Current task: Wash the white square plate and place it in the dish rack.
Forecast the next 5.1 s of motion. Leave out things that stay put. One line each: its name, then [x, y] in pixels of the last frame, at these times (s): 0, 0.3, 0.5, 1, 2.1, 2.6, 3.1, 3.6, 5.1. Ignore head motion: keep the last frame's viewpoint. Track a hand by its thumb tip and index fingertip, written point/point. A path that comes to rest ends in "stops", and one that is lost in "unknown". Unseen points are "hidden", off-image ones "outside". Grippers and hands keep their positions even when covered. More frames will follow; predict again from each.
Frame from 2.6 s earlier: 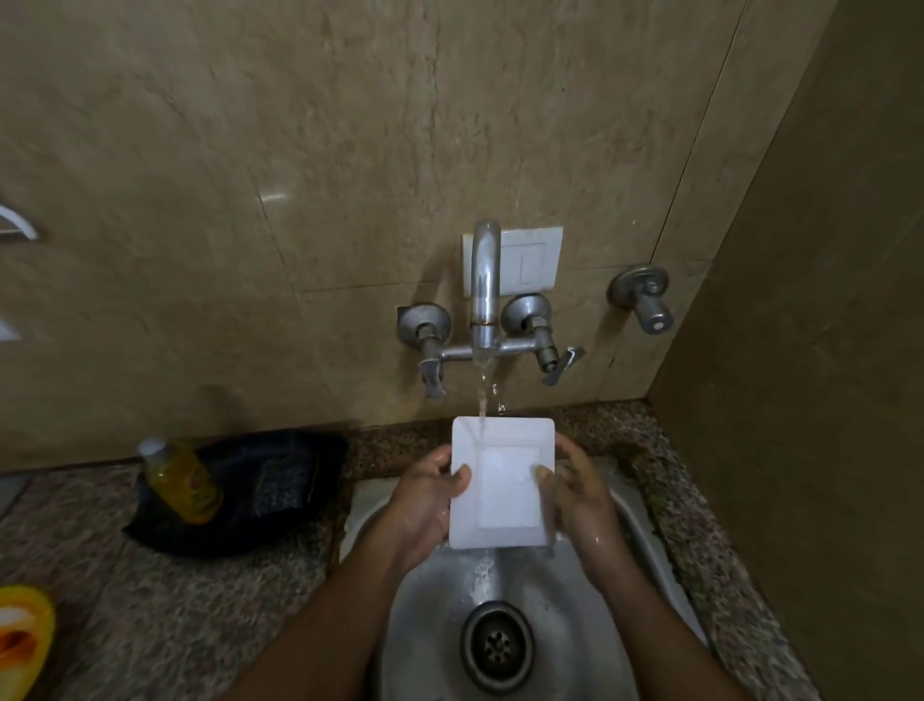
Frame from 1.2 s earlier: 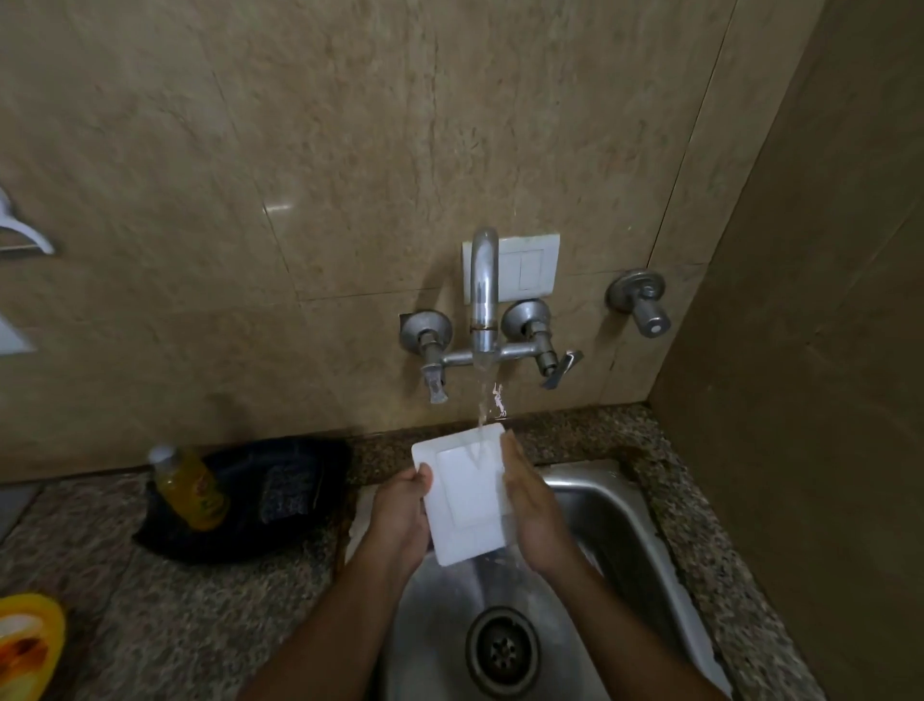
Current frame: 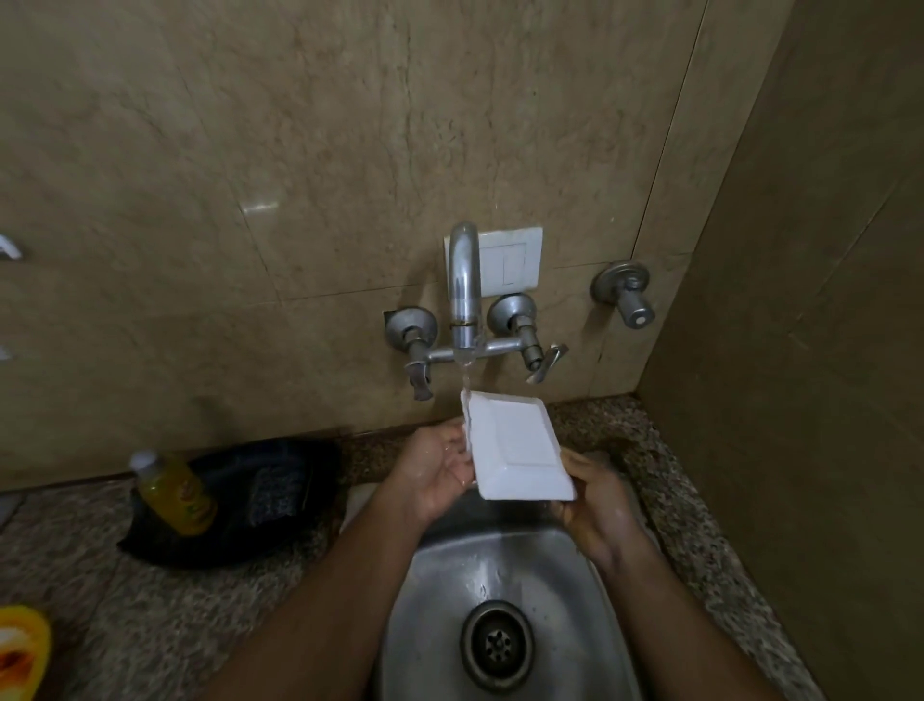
white square plate: [515, 445] [505, 470] [493, 473] [483, 448] [471, 489] [478, 474] [475, 465] [466, 494] [445, 515]
left hand: [472, 433]/[490, 424] [460, 464]/[477, 447] [446, 465]/[464, 452] [444, 446]/[453, 439] [434, 504]/[439, 484] [442, 551]/[472, 515] [448, 537]/[473, 515] [421, 580]/[449, 547] [401, 504]/[376, 523]
right hand: [557, 456]/[542, 446] [550, 471]/[529, 462] [537, 474]/[517, 464] [525, 454]/[510, 450] [553, 401]/[541, 396] [536, 353]/[536, 365] [535, 364]/[531, 339] [523, 493]/[520, 483] [482, 508]/[490, 523]

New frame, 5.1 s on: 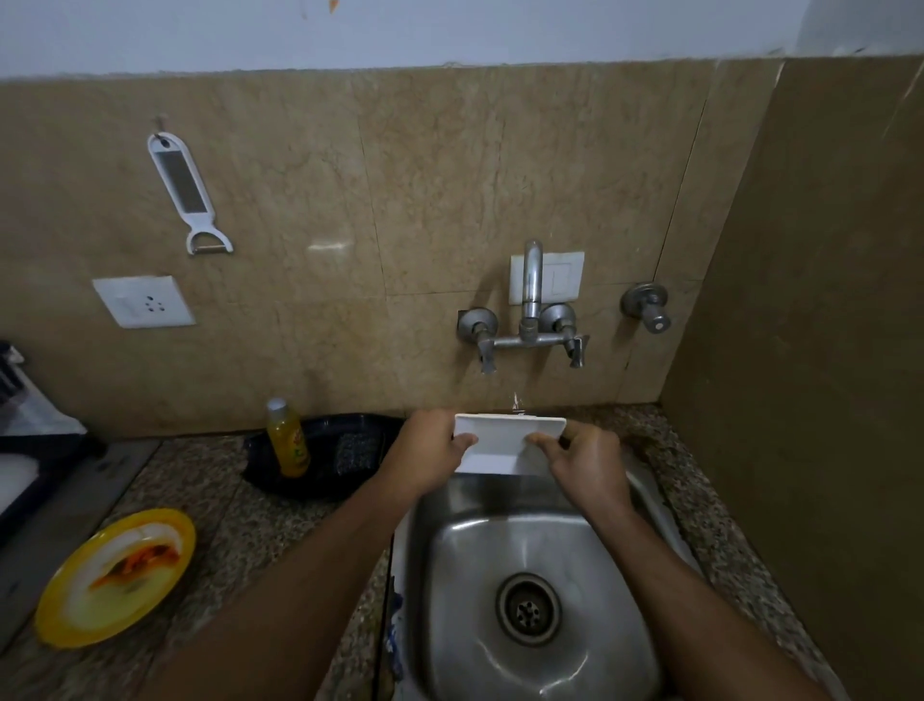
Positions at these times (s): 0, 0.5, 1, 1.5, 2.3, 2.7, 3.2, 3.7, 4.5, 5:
white square plate: [507, 442] [507, 438] [508, 441] [514, 429] [100, 484] outside outside outside outside outside
left hand: [475, 433]/[456, 446] [476, 430]/[470, 427] [475, 436]/[468, 440] [471, 431]/[469, 425] [37, 500]/[58, 491] outside outside outside outside outside
right hand: [534, 438]/[540, 448] [537, 432]/[536, 436] [545, 436]/[538, 432] [548, 436]/[545, 429] [126, 492]/[87, 451] outside outside outside outside outside

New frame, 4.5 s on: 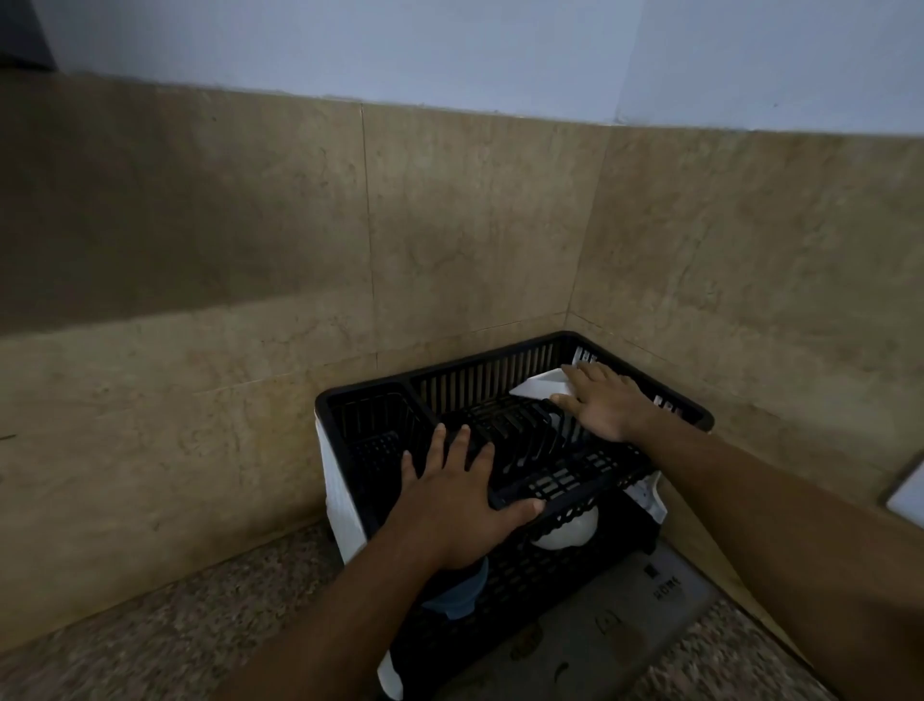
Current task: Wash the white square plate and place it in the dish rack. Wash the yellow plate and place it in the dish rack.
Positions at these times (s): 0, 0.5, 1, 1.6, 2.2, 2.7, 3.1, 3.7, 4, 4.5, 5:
white square plate: [547, 384] [570, 389] [570, 389] [570, 389] hidden hidden hidden hidden hidden hidden hidden
left hand: [538, 503]/[491, 437] [563, 535]/[535, 481] outside outside unknown
right hand: [555, 394]/[566, 366] [680, 537]/[665, 509] outside outside unknown

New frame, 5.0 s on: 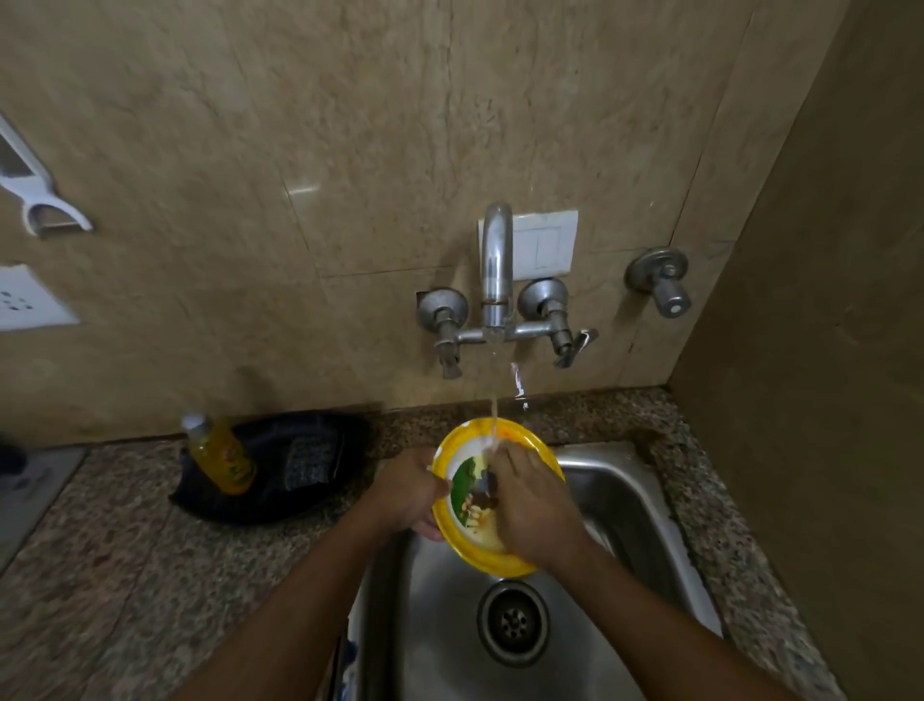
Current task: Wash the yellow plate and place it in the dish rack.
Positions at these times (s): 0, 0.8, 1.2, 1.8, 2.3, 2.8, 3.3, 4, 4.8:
yellow-rimmed round plate: [497, 497] [471, 519] [486, 471] [485, 461] [490, 462] [501, 462] [517, 457] [554, 437] [484, 459]
left hand: [445, 486]/[456, 473] [421, 495]/[430, 482] [436, 457]/[448, 433] [443, 450]/[442, 427] [454, 443]/[454, 433] [464, 415]/[480, 427] [470, 416]/[493, 428] [502, 403]/[522, 407] [449, 410]/[464, 418]
right hand: [494, 501]/[488, 467] [492, 532]/[489, 488] [468, 539]/[459, 479] [509, 572]/[483, 498] [492, 537]/[479, 509] [480, 504]/[493, 444] [446, 513]/[464, 446] [568, 492]/[556, 441] [499, 516]/[504, 472]

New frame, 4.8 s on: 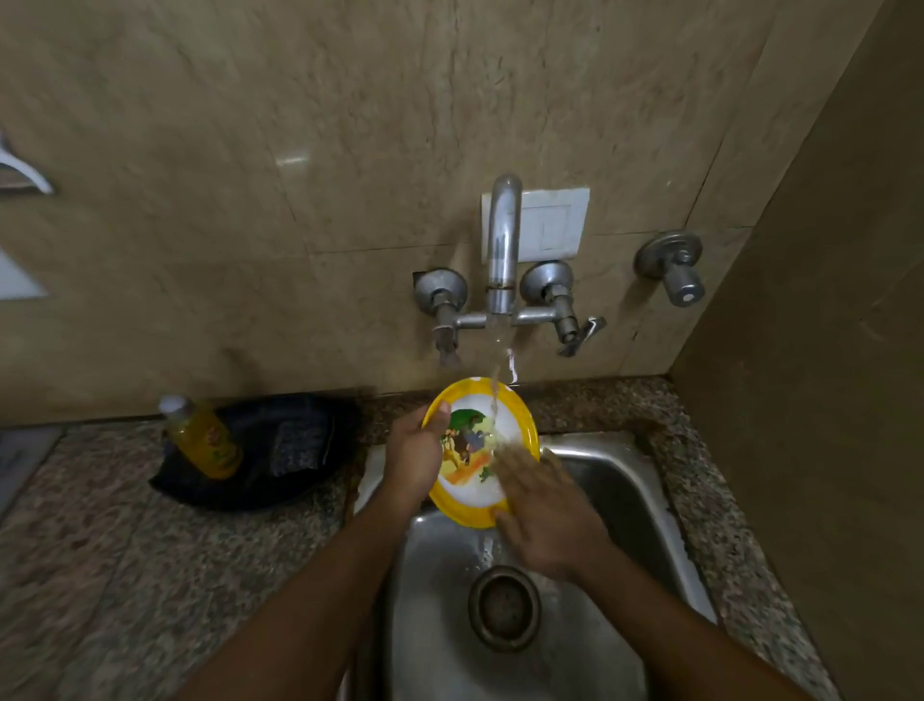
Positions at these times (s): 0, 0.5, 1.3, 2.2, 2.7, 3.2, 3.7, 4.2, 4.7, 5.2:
yellow-rimmed round plate: [479, 451] [472, 462] [490, 499] [525, 478] [520, 490] [516, 484] [508, 480] [485, 486] [475, 481] [484, 454]
left hand: [444, 400]/[459, 409] [445, 404]/[457, 421] [481, 446]/[487, 460] [477, 415]/[490, 435] [467, 427]/[479, 443] [468, 427]/[477, 447] [473, 416]/[471, 448] [450, 419]/[454, 449] [446, 411]/[448, 443] [457, 391]/[461, 408]
right hand: [495, 510]/[500, 464] [455, 531]/[466, 476] [535, 465]/[527, 478] [487, 497]/[502, 468] [470, 505]/[481, 454] [476, 502]/[482, 446] [478, 494]/[498, 439] [473, 491]/[476, 454] [463, 498]/[470, 451] [478, 523]/[492, 479]

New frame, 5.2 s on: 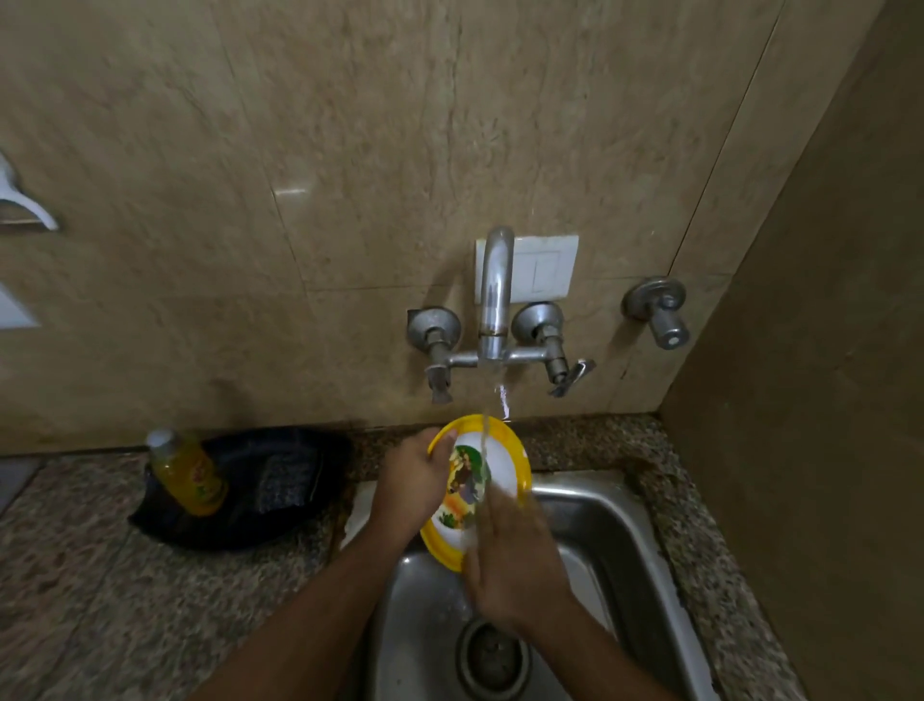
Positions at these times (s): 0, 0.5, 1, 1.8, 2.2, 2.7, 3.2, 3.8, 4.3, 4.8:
yellow-rimmed round plate: [475, 490] [505, 472] [521, 471] [501, 537] [467, 539] [463, 548] [457, 525] [451, 512] [455, 487] [531, 475]
left hand: [450, 427]/[454, 443] [469, 414]/[479, 425] [475, 426]/[491, 432] [464, 460]/[481, 477] [405, 480]/[422, 501] [407, 503]/[407, 512] [424, 455]/[427, 463] [404, 448]/[404, 449] [402, 445]/[418, 452] [470, 430]/[496, 430]
right hand: [468, 562]/[483, 516] [453, 551]/[463, 472] [517, 562]/[497, 473] [483, 478]/[490, 428] [431, 517]/[452, 455] [491, 499]/[491, 472] [466, 494]/[494, 437] [452, 527]/[466, 473] [484, 514]/[468, 498] [574, 478]/[566, 461]

